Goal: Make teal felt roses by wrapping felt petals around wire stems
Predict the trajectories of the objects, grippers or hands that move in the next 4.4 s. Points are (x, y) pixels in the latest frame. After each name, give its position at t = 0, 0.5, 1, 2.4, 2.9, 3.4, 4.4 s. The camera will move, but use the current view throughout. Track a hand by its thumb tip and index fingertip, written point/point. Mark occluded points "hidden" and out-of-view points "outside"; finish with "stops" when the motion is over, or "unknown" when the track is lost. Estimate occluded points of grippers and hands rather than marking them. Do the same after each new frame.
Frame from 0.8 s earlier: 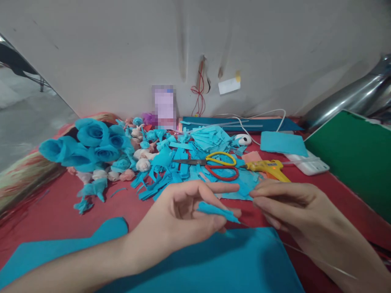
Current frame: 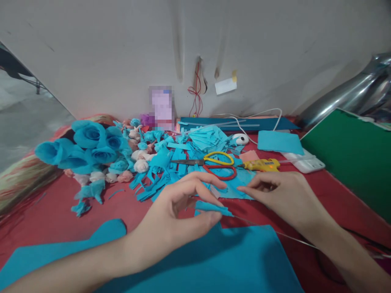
teal felt rosebud on wire stem: (214, 209) (219, 213) (219, 215) (219, 214) (213, 208) (221, 216) (224, 220)
yellow hot glue gun: (266, 166) (266, 166) (266, 166) (266, 166) (266, 166) (266, 166) (294, 181)
left hand: (222, 215)/(221, 218) (224, 219)/(224, 224) (223, 221)/(222, 223) (228, 220)/(235, 221) (218, 215)/(220, 219) (226, 221)/(226, 225) (230, 225)/(231, 229)
right hand: (239, 183)/(254, 198) (263, 197)/(244, 203) (236, 225)/(227, 219) (237, 222)/(235, 239) (275, 168)/(268, 164) (277, 177)/(276, 173) (285, 179)/(279, 177)

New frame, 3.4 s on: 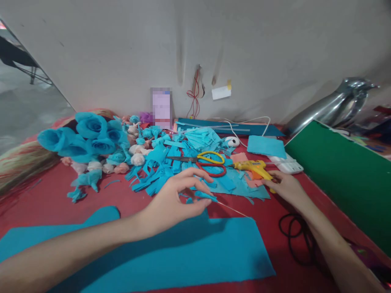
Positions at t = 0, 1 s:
yellow hot glue gun: (257, 169) (265, 171)

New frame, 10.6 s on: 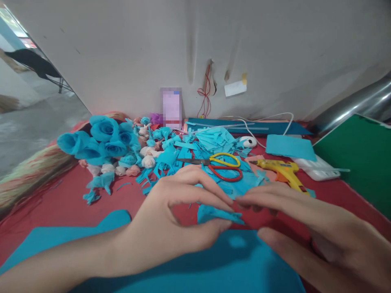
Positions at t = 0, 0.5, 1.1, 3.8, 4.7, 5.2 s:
teal felt rosebud on wire stem: (220, 215) (220, 219) (223, 222) (214, 210) (220, 221) (228, 202)
left hand: (227, 220)/(236, 223) (227, 223)/(236, 226) (231, 232)/(240, 233) (214, 204)/(226, 209) (230, 225)/(237, 227) (236, 224)/(236, 216)
right hand: (248, 227)/(234, 204) (246, 219)/(249, 233) (246, 219)/(241, 228) (263, 206)/(268, 217) (237, 226)/(236, 236) (233, 218)/(237, 222)

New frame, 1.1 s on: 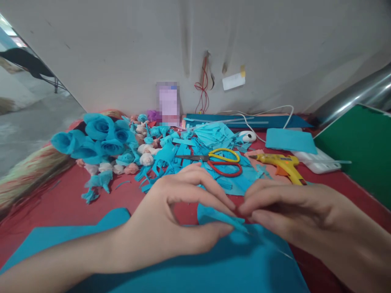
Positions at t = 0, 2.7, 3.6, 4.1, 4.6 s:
teal felt rosebud on wire stem: (221, 217) (211, 205) (218, 216) (226, 197) (223, 192)
left hand: (230, 227)/(239, 229) (212, 200)/(224, 204) (229, 221)/(236, 222) (235, 220)/(234, 211) (221, 196)/(218, 196)
right hand: (245, 214)/(240, 223) (263, 200)/(268, 211) (236, 221)/(235, 231) (232, 213)/(236, 217) unknown

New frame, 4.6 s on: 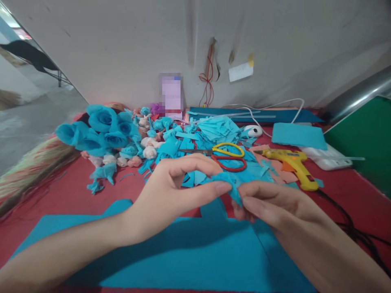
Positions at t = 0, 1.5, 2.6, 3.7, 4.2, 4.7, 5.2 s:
teal felt rosebud on wire stem: (230, 185) (230, 188) (232, 192) (237, 207) stops
left hand: (228, 188)/(225, 188) (229, 182)/(229, 190) (230, 187)/(226, 187) (236, 206)/(234, 203) (236, 209)/(233, 206) stops

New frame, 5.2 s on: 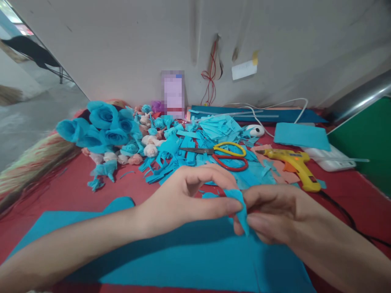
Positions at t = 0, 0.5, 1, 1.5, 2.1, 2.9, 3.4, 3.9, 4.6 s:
teal felt rosebud on wire stem: (239, 208) (238, 204) (236, 202) (234, 191) (229, 181) (222, 177) (217, 174) (224, 178) (228, 185)
left hand: (240, 209)/(236, 206) (240, 207)/(235, 202) (240, 206)/(232, 200) (233, 187)/(230, 189) (228, 174)/(225, 179) (221, 170)/(213, 178) (215, 165)/(208, 177) (222, 170)/(213, 182) (226, 175)/(213, 187)
right hand: (237, 224)/(239, 227) (239, 223)/(240, 223) (237, 223)/(232, 219) (242, 210)/(240, 223) (239, 215)/(240, 199) (230, 214)/(240, 231) (263, 173)/(252, 172) (236, 213)/(229, 193) (242, 208)/(255, 234)

